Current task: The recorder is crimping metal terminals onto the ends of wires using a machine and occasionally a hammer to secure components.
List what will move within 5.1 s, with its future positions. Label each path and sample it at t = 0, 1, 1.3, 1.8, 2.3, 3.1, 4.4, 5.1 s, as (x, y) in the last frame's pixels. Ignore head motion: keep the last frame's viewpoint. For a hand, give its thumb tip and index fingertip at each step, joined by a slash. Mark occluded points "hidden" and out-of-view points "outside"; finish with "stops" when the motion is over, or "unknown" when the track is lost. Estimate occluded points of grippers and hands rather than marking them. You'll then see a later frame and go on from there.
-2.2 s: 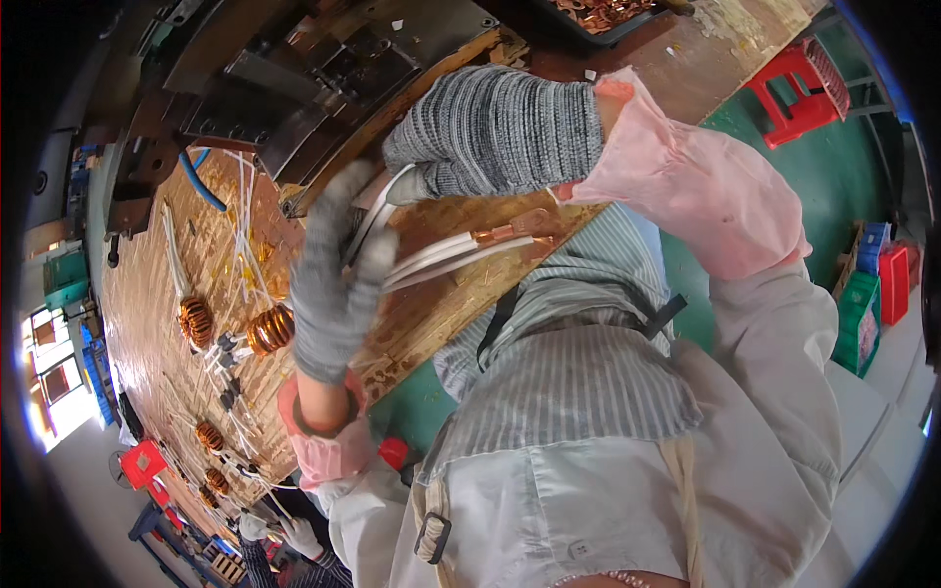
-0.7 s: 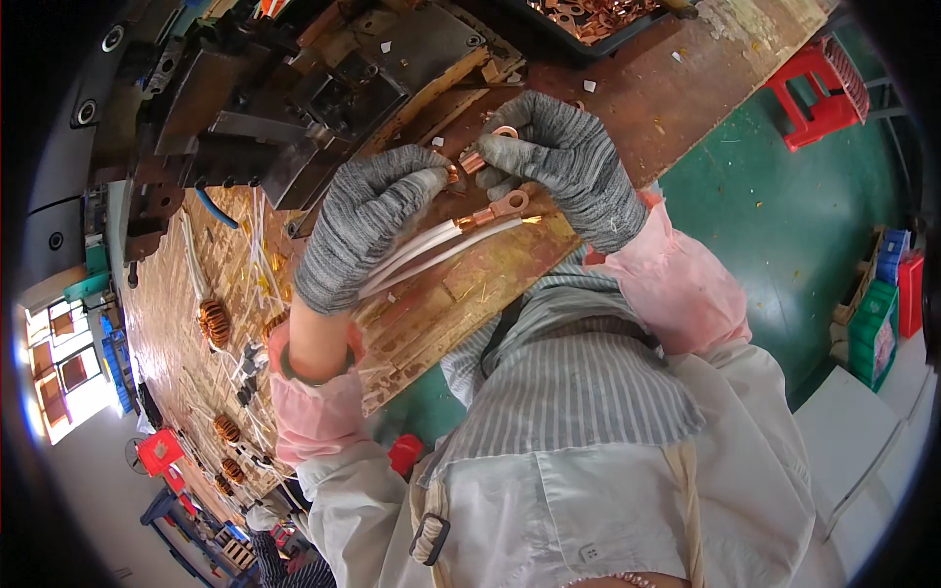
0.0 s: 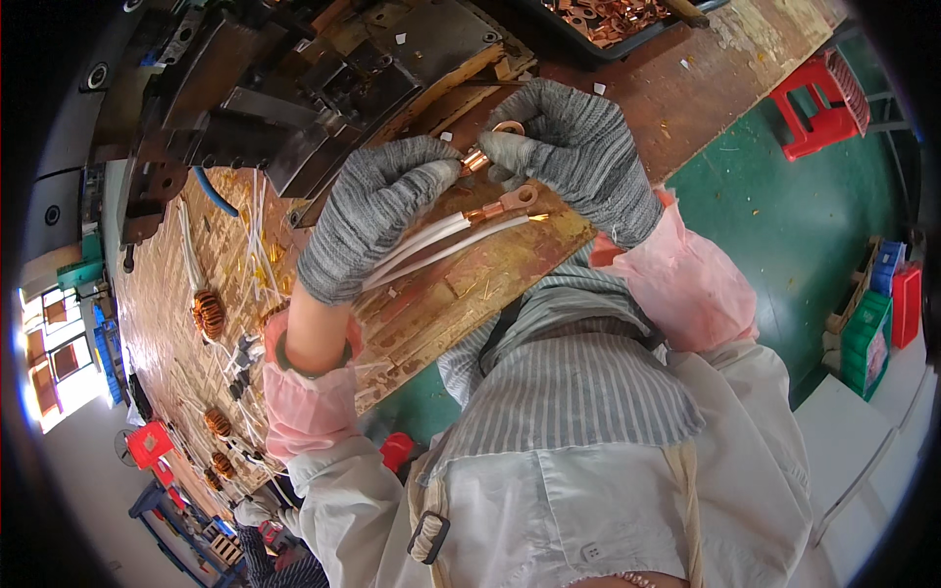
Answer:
copper coil with white leads: (404, 253) (401, 257) (400, 253) (275, 318) (264, 333) (274, 351) (223, 381) (209, 375)
copper ring terminal: (482, 153) (476, 154) (475, 148) (472, 156) (460, 163) (465, 185) (345, 111) (336, 102)
left hand: (444, 177)/(451, 166) (453, 180)/(453, 167) (453, 172)/(451, 156) (436, 185)/(437, 155) (383, 268)/(341, 211) (318, 353)/(271, 330) (262, 378)/(228, 369) (247, 380)/(212, 368)
right hand: (497, 147)/(500, 134) (492, 145)/(491, 135) (496, 140)/(496, 133) (491, 144)/(477, 139) (480, 150)/(467, 148) (475, 174)/(471, 170) (365, 92)/(353, 87) (347, 82)/(343, 79)

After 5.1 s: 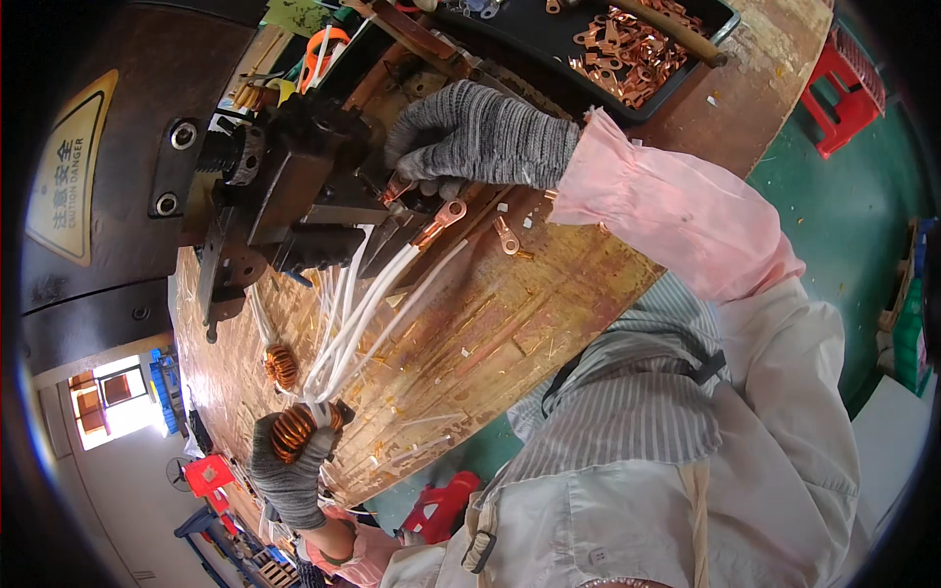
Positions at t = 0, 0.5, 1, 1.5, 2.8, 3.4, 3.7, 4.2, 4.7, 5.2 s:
copper coil with white leads: (296, 429) (296, 432) (299, 427) (303, 422) (330, 485) (379, 495) (396, 458) (403, 418) (426, 425) (432, 414)
copper ring terminal: (396, 187) (397, 183) (399, 180) (401, 177) hidden hidden (642, 316) (591, 291) (594, 295) (569, 271)
right hand: (404, 169)/(398, 163) (405, 149)/(407, 135) (457, 108)/(449, 96) (502, 105)/(488, 96) (512, 336)/(506, 312) (648, 386)/(623, 363) (668, 300)/(633, 314) (616, 287)/(591, 275) (626, 295)/(599, 272) (593, 261)/(576, 241)

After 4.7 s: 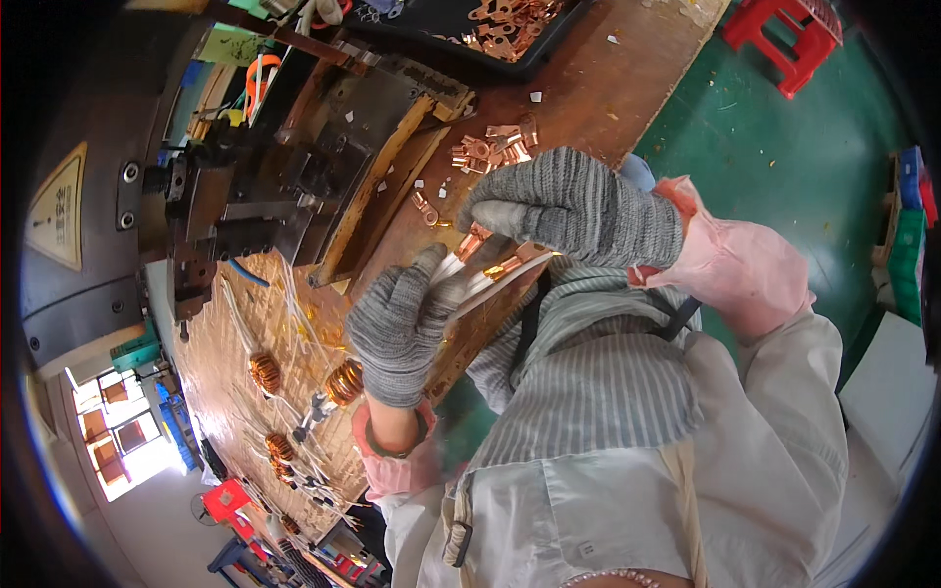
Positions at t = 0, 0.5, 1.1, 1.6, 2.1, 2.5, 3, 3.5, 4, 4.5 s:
copper coil with white leads: (346, 382) (351, 372) (341, 366) (347, 365) (362, 357) (363, 364) (357, 364) (358, 355) (358, 356) (351, 359)
copper ring terminal: (475, 238) (462, 224) (470, 211) (431, 126) (407, 91) (398, 94) (383, 99) (387, 100) (386, 105) (381, 97)
wooden-handled claw hammer: outside outside outside outside outside outside outside (477, 39) (482, 52) outside
left hand: (458, 287)/(432, 252) (446, 259)/(424, 247) (374, 361)/(311, 316) (384, 367)/(348, 358) (390, 360)/(347, 355) (390, 372)/(344, 363) (378, 369)/(329, 359) (376, 371)/(326, 352) (375, 368)/(326, 352) (368, 368)/(319, 351)
right hand: (504, 232)/(481, 217) (482, 210)/(468, 196) (488, 195)/(477, 191) (435, 101)/(436, 91) outside outside (499, 34)/outside (536, 77)/(546, 35) (538, 78)/(548, 49) (503, 53)/(516, 16)

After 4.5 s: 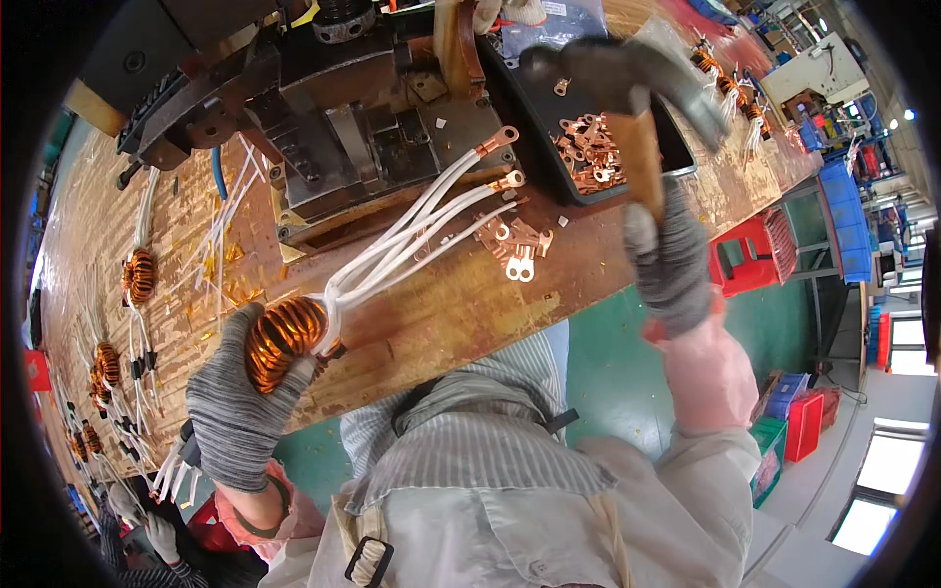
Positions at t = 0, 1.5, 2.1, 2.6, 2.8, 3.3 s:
copper coil with white leads: (285, 341) (551, 403) (753, 97) hidden hidden hidden
wooden-handled claw hammer: (635, 140) (608, 131) stops
copper coil with white leads: (138, 275) (138, 275) (138, 275) (138, 275) (141, 270) (97, 370)
left hand: (300, 361)/(254, 310) (559, 497)/(570, 487) (414, 386)/(415, 359) (157, 314)/(139, 306) (158, 274)/(133, 267) (109, 371)/(98, 359)
right hand: (622, 206)/(637, 182) (550, 399)/(537, 362) (755, 132)/(744, 116) (689, 233)/(685, 220) (677, 272)/(673, 259) (550, 288)/(549, 277)

